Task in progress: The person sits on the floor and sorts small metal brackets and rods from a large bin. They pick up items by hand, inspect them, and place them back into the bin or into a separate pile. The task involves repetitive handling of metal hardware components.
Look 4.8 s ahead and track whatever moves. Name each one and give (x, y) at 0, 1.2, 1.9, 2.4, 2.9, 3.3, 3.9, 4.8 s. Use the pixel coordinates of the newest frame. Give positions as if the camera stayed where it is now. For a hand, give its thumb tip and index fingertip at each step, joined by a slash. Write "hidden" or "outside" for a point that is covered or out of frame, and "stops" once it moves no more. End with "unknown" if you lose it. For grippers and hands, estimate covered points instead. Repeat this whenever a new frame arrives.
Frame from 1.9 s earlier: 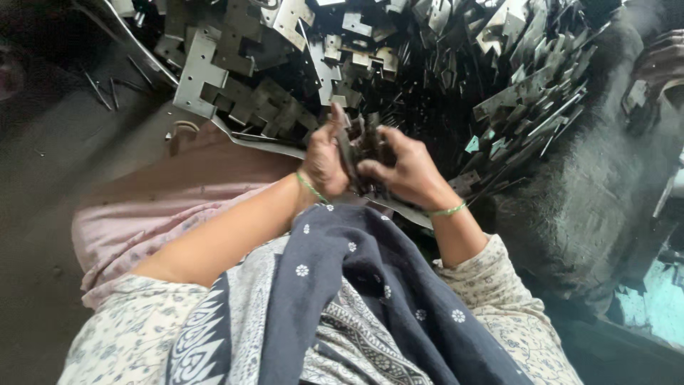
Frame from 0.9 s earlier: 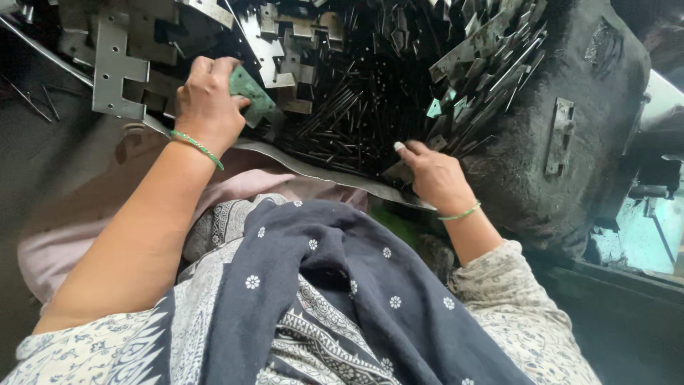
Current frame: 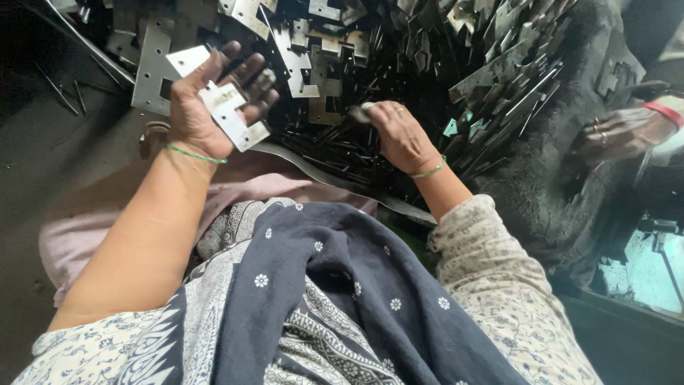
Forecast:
notched steel hinge leaf: (219, 98) (583, 181) (577, 163) (577, 163) (577, 163) (577, 163) hidden hidden
notched steel hinge leaf: hidden (251, 110) (225, 58) (295, 110) (250, 98) (226, 109) (329, 134) (577, 167)
three-tab steel hinge leaf: hidden hidden hidden hidden (344, 132) (388, 127) (353, 155) hidden
left hand: (208, 54)/(233, 50) (222, 94)/(229, 93) (189, 20)/(218, 23) (281, 71)/(327, 93) (248, 57)/(286, 81) (251, 75)/(273, 80) (360, 116)/(358, 117) (279, 81)/(277, 72)
right hand: (376, 122)/(366, 104) (538, 138)/(557, 124) (540, 103)/(538, 91) (365, 139)/(361, 107) (363, 155)/(361, 113) (395, 159)/(386, 138) (355, 160)/(351, 123) (392, 164)/(412, 134)

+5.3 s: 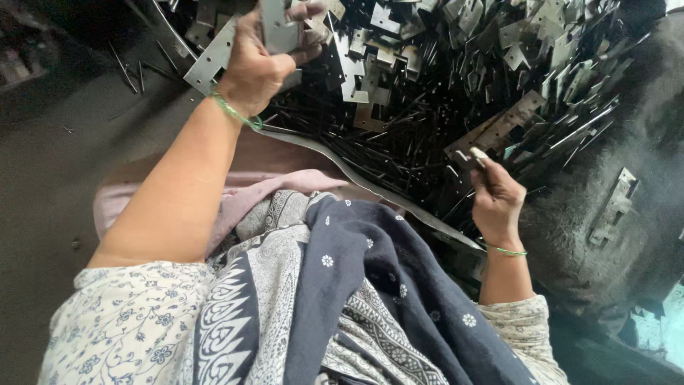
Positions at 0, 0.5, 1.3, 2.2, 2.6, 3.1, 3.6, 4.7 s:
notched steel hinge leaf: (280, 24) (299, 100) (431, 145) (634, 182) (618, 205) (618, 205) hidden hidden
three-tab steel hinge leaf: (466, 160) (441, 185) (436, 154) hidden hidden hidden hidden hidden
notched steel hinge leaf: hidden hidden hidden outside (314, 14) (294, 104) (323, 100) (635, 207)
three-tab steel hinge leaf: hidden hidden hidden (486, 131) (466, 132) (438, 134) (419, 130) hidden
notched steel hinge leaf: hidden (351, 72) (351, 72) (351, 72) (351, 72) (351, 72) (351, 72) (382, 81)
left hand: (300, 60)/(305, 24) (313, 108)/(311, 111) (402, 154)/(408, 122) outside (313, 23)/(311, 22) (305, 107)/(305, 109) (328, 86)/(331, 66) (354, 94)/(373, 97)
right hand: (473, 170)/(476, 153) (466, 164)/(474, 152) (441, 164)/(445, 126) (616, 193)/(630, 172) (455, 146)/(457, 129) (444, 141)/(446, 129) (433, 145)/(438, 122) (592, 219)/(626, 207)

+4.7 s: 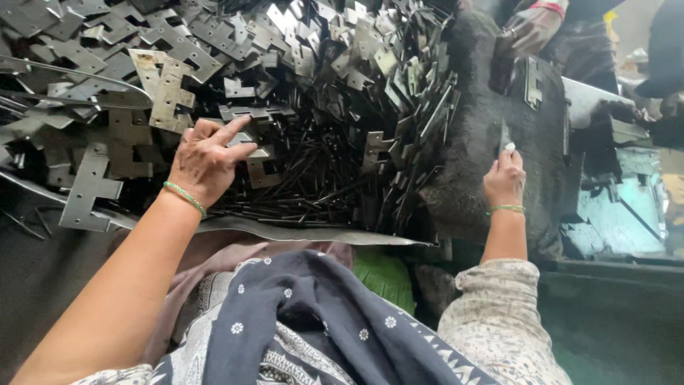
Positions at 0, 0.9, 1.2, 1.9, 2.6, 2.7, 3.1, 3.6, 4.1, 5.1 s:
notched steel hinge leaf: (506, 139) (465, 156) (465, 156) hidden hidden hidden hidden hidden hidden hidden
notched steel hinge leaf: (246, 134) (168, 134) (213, 170) (215, 193) (487, 116) (502, 121) (470, 151) (470, 151) (470, 151) hidden
three-tab steel hinge leaf: hidden (339, 176) (330, 173) (283, 150) hidden hidden hidden hidden hidden hidden
notched steel hinge leaf: (90, 189) (90, 189) (90, 189) (90, 189) (92, 158) (96, 161) (90, 165) (64, 154) (84, 135) (39, 198)
left hand: (232, 154)/(250, 148) (187, 142)/(178, 115) (207, 184)/(186, 143) (244, 184)/(246, 155) (122, 185)/(63, 169) (121, 194)/(65, 171) (92, 181)/(74, 163) (73, 158)/(65, 139) (110, 141)/(111, 134) (110, 182)/(84, 187)
right hand: (494, 158)/(512, 136) (347, 170)/(343, 158) (358, 154)/(361, 147) (290, 159)/(280, 114) (482, 130)/(498, 109) (505, 133)/(516, 110) (318, 167)/(305, 147) (274, 155)/(266, 148) (291, 91)/(291, 32) (342, 136)/(342, 126)

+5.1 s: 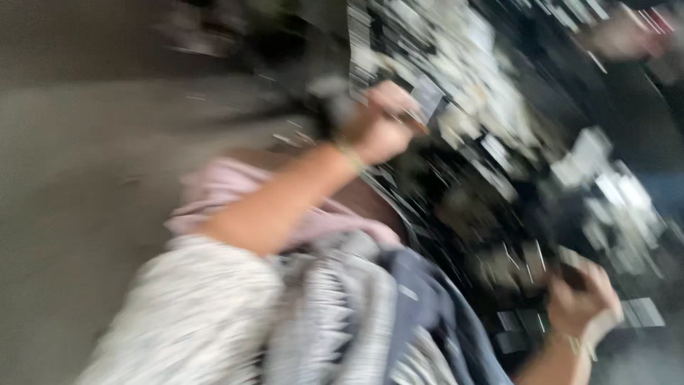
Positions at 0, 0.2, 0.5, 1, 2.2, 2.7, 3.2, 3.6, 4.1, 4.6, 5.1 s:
notched steel hinge leaf: (419, 105) (443, 114) (445, 159) (474, 220) outside outside outside outside hidden hidden hidden
three-tab steel hinge leaf: (556, 265) (545, 284) (554, 306) (463, 242) hidden hidden hidden hidden hidden hidden hidden
notched steel hinge leaf: hidden hidden (439, 167) (439, 167) (440, 219) (459, 171) (388, 129) (478, 233) (624, 302) outside outside
three-tab steel hinge leaf: hidden hidden (486, 262) hidden (455, 252) (470, 243) (486, 248) (502, 253) (618, 304) hidden hidden
notched steel hinge leaf: hidden hidden hidden hidden hidden hidden hidden hidden hidden (490, 146) (471, 103)
left hand: (424, 125)/(413, 112) (435, 82)/(437, 96) (441, 143)/(447, 137) (491, 220)/(483, 240) (436, 227)/(436, 218) (437, 172)/(449, 167) (396, 88)/(401, 80) (470, 197)/(490, 210) (483, 244)/(500, 204) (465, 151)/(472, 148) (478, 78)/(487, 77)
right hand: (555, 270)/(566, 266) (560, 314)/(584, 309) (599, 326)/(599, 319) (468, 246)/(494, 217) (448, 274)/(453, 251) (447, 251)/(452, 240) (487, 293)/(505, 258) (505, 280)/(515, 269) (596, 339)/(608, 324) outside (591, 205)/(616, 199)

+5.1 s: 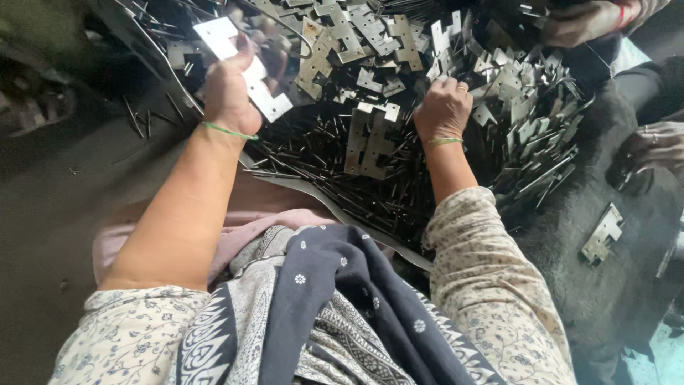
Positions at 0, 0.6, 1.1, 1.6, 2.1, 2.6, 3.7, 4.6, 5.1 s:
notched steel hinge leaf: (244, 68) (318, 100) (377, 144) (634, 221) (603, 219) (603, 219) hidden hidden hidden
three-tab steel hinge leaf: (440, 73) (481, 171) (383, 167) hidden hidden hidden hidden hidden hidden
notched steel hinge leaf: (378, 144) (378, 144) (384, 144) (390, 144) (328, 105) (309, 158) (230, 130) (337, 167) (541, 189)
three-tab steel hinge leaf: hidden hidden hidden hidden hidden hidden (395, 178) (456, 193) (541, 195)
left hand: (257, 40)/(265, 35) (323, 102)/(321, 98) (382, 148)/(394, 151) (372, 194)/(379, 179) (329, 132)/(330, 124) (319, 164)/(320, 166) (250, 115)/(258, 110) (335, 148)/(354, 140) (390, 180)/(381, 141)
right hand: (432, 89)/(444, 73) (493, 152)/(490, 150) (388, 189)/(387, 153) (597, 220)/(630, 198) (450, 143)/(470, 117) (448, 140)/(447, 139) (418, 187)/(424, 167) (457, 183)/(462, 168) (540, 211)/(550, 186)

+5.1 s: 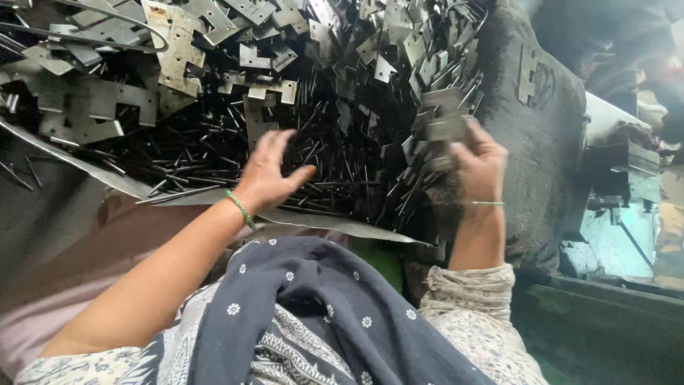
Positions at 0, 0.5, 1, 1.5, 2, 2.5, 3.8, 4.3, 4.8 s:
notched steel hinge leaf: (444, 134) (520, 166) (520, 166) (520, 166) (520, 166) hidden hidden hidden hidden
notched steel hinge leaf: (260, 120) (273, 120) (264, 128) (275, 150) (316, 158) (551, 116) hidden hidden hidden
three-tab steel hinge leaf: hidden (476, 114) (450, 110) (431, 133) (329, 157) hidden hidden hidden hidden
notched steel hinge leaf: hidden hidden hidden (103, 107) (103, 107) (111, 98) (251, 176) (270, 159) (515, 120)
three-tab steel hinge leaf: hidden hidden hidden hidden hidden hidden (393, 143) (333, 138) (525, 120)
left hand: (304, 168)/(283, 130) (269, 153)/(251, 116) (273, 162)/(267, 124) (278, 175)/(287, 151) (306, 164)/(297, 136) (129, 109)/(125, 101) (263, 177)/(264, 174) (266, 129)/(292, 127) (169, 144)/(154, 130)
right hand: (455, 153)/(457, 125) (467, 119)/(482, 125) (453, 135)/(457, 114) (429, 151)/(436, 122) (340, 172)/(334, 139) (537, 143)/(554, 120) (426, 151)/(424, 136) (341, 175)/(341, 150) (514, 149)/(525, 131)

